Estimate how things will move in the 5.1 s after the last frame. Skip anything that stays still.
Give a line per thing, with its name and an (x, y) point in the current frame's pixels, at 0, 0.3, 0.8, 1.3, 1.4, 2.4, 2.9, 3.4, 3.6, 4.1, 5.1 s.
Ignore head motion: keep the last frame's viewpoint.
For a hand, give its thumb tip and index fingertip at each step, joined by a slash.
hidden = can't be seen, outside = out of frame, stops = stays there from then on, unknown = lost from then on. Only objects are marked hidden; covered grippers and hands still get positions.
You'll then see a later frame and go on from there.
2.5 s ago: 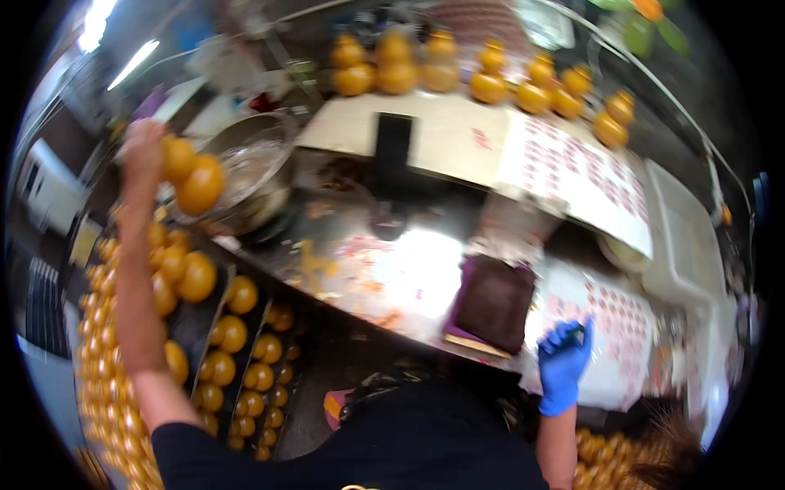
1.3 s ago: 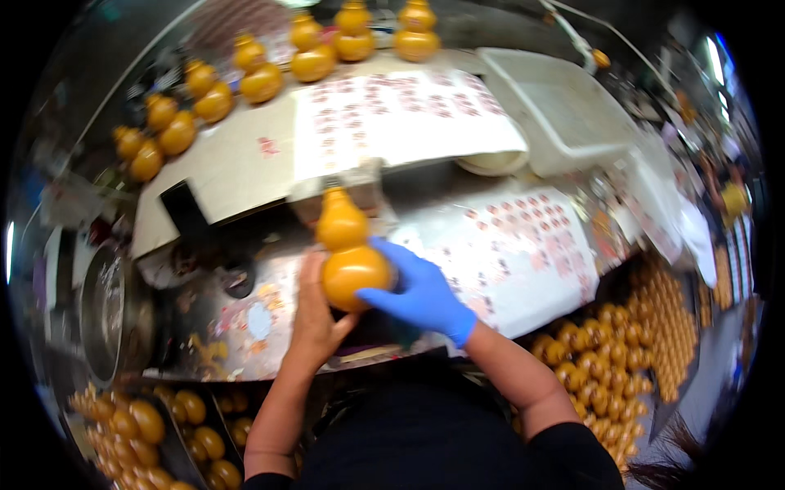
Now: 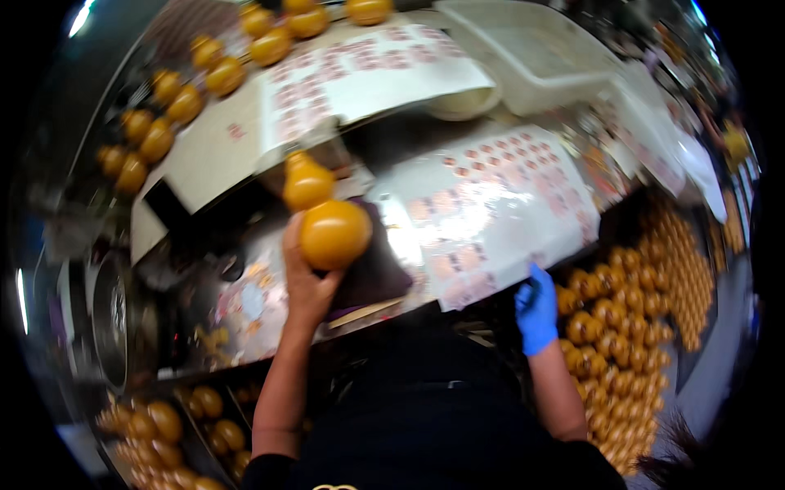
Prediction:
green plastic scraper: hidden (553, 290) (412, 268) (419, 254) (418, 270) (408, 285) (404, 289) (406, 288) (406, 289) (408, 289) (388, 249)
barcode decal: hidden hidden (337, 259) (337, 242) (340, 242) (340, 246) (338, 248) (341, 246) stops
left hand: (343, 261)/(299, 217) (351, 266)/(300, 219) (350, 267)/(302, 221) (323, 255)/(299, 212) (322, 250)/(299, 211) (329, 256)/(304, 214) (324, 256)/(304, 215) (330, 258)/(307, 212) (330, 260)/(307, 213) (330, 259)/(307, 213) (327, 250)/(306, 215)
right hand: (535, 270)/(530, 264) (567, 252)/(569, 248) (349, 259)/(294, 210) (348, 219)/(356, 183) (349, 229)/(361, 198) (347, 243)/(360, 208) (344, 244)/(360, 208) (346, 246)/(358, 208) (347, 248)/(358, 211) (349, 249)/(358, 210) (381, 245)/(394, 229)

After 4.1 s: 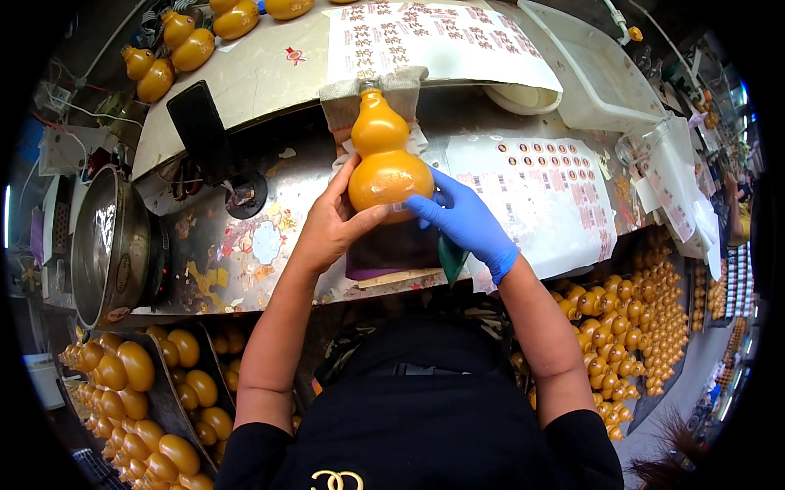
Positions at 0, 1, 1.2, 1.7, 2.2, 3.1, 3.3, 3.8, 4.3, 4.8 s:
green plastic scraper: (451, 258) (442, 213) (450, 217) (437, 221) (454, 222) (473, 234) (469, 233) (439, 241) stops
barcode decal: (395, 197) (399, 197) (398, 196) (398, 198) (397, 201) (387, 159) (389, 166) (394, 201) stops
left hand: (387, 207)/(363, 155) (388, 196)/(359, 158) (386, 180)/(364, 154) (366, 169)/(361, 152) (383, 169)/(363, 150) (390, 205)/(344, 132) (390, 210)/(344, 138) (374, 177)/(354, 145) (376, 183)/(357, 149) (368, 176)/(365, 152)
right hand: (407, 202)/(414, 167) (438, 207)/(450, 195) (439, 215)/(456, 196) (446, 207)/(435, 205) (406, 170)/(410, 174) (455, 150)/(422, 178) (449, 156)/(419, 180) (407, 177)/(412, 169) (411, 171)/(410, 170) (411, 171)/(409, 173)

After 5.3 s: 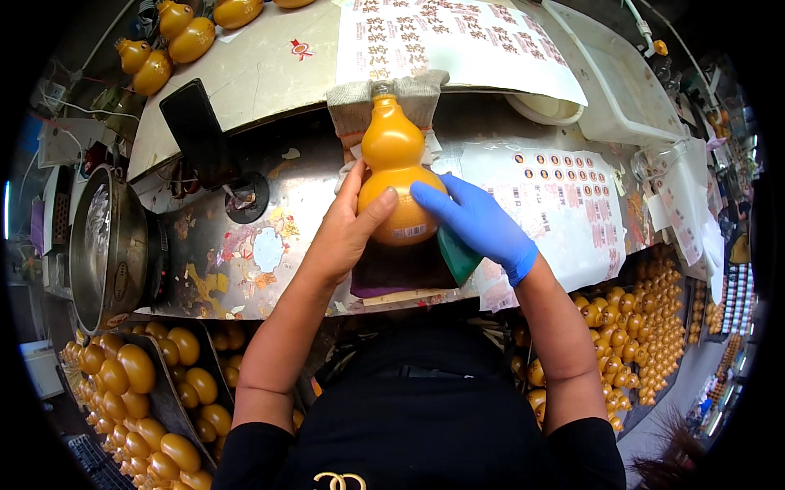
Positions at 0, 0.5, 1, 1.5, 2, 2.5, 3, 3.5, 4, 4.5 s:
green plastic scraper: (456, 257) (470, 216) (448, 213) (391, 251) (433, 180) (439, 188) (405, 228) (428, 230) (458, 131) (513, 101)
left hand: (396, 190)/(381, 155) (352, 179)/(359, 158) (384, 202)/(358, 156) (366, 188)/(374, 158) (362, 190)/(371, 161) (380, 187)/(371, 157) (361, 179)/(376, 159) (360, 179)/(375, 161) (400, 260)/(346, 163) (398, 241)/(376, 173)
right hand: (419, 189)/(423, 187) (482, 169)/(446, 186) (444, 221)/(459, 192) (408, 269)/(374, 246) (437, 197)/(433, 149) (438, 189)/(451, 151) (432, 252)/(410, 245) (446, 245)/(440, 246) (463, 133)/(462, 110) (519, 57)/(506, 52)

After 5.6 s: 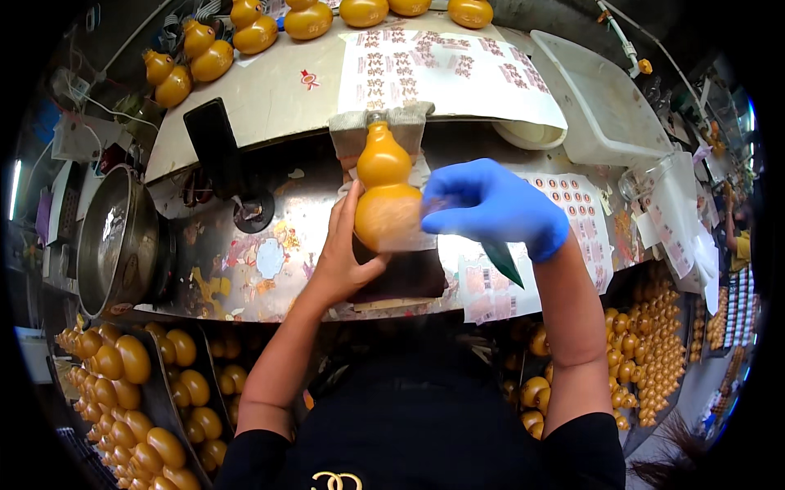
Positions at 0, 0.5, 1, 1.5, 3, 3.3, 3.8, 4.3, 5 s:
green plastic scraper: (502, 260) (465, 260) (451, 274) (451, 274) (447, 277) (457, 233) (435, 245) (452, 254) (466, 258)
Chinese calligraphy decal: (402, 223) (392, 210) stops
left hand: (390, 255)/(357, 184) (377, 224)/(357, 183) (378, 231)/(362, 186) (377, 228)/(361, 186) (378, 231)/(362, 188) (364, 221)/(353, 184) (377, 229)/(356, 185) (364, 218)/(361, 185) (366, 220)/(356, 184)
right hand: (433, 216)/(431, 213) (420, 211)/(425, 196) (412, 222)/(413, 197) (413, 221)/(415, 194) (417, 218)/(418, 203) (479, 215)/(459, 210) (430, 242)/(447, 226) (440, 253)/(455, 238) (457, 222)/(444, 223)

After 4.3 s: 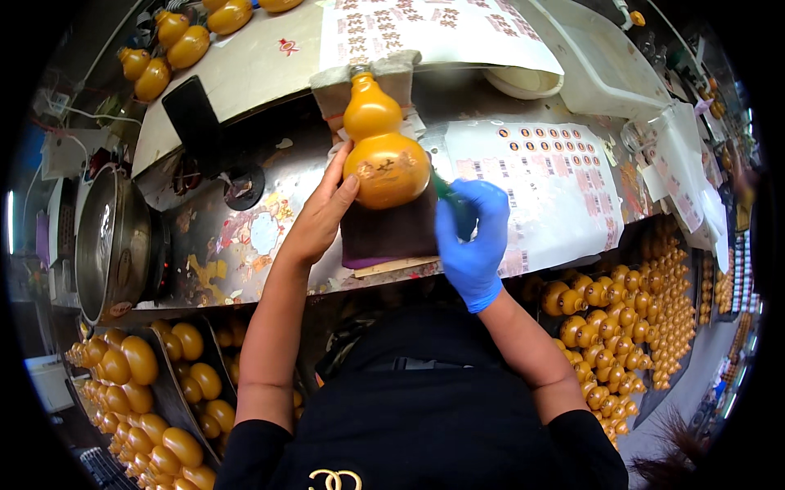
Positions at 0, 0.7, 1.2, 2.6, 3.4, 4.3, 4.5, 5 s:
green plastic scraper: (454, 205) (469, 208) (446, 214) (447, 182) (445, 179) (448, 217) (447, 212) (446, 205)
Chinese calligraphy decal: (385, 164) (386, 170) (383, 182) (385, 168) (386, 167) (376, 176) (382, 178) (386, 179)
left hand: (356, 175)/(350, 144) (357, 176)/(344, 144) (359, 171)/(360, 153) (395, 172)/(361, 107) (392, 170)/(368, 105) (329, 163)/(328, 136) (345, 165)/(351, 147) (347, 158)/(357, 145)
right hand: (441, 205)/(455, 187) (456, 169)/(442, 173) (404, 156)/(399, 153) (453, 166)/(447, 156) (442, 175)/(431, 153) (418, 157)/(409, 160) (412, 155)/(401, 161) (415, 147)/(401, 165)

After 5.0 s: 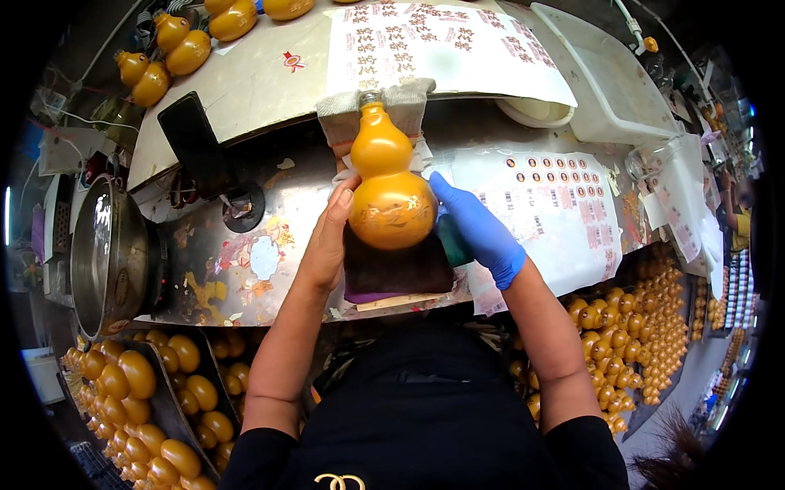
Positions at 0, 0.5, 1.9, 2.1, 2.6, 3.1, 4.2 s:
green plastic scraper: (451, 241) (453, 243) (412, 191) (419, 154) (445, 199) (446, 212) (392, 181)
left hand: (354, 192)/(364, 173) (358, 190)/(372, 175) (392, 240)/(356, 179) (387, 225)/(360, 175) (362, 194)/(360, 170) (351, 199)/(357, 172) (353, 192)/(369, 174)
right hand: (424, 182)/(407, 195) (416, 185)/(404, 195) (418, 195)/(410, 164) (420, 165)/(423, 140) (441, 194)/(452, 177) (440, 210)/(458, 189) (393, 185)/(374, 152)

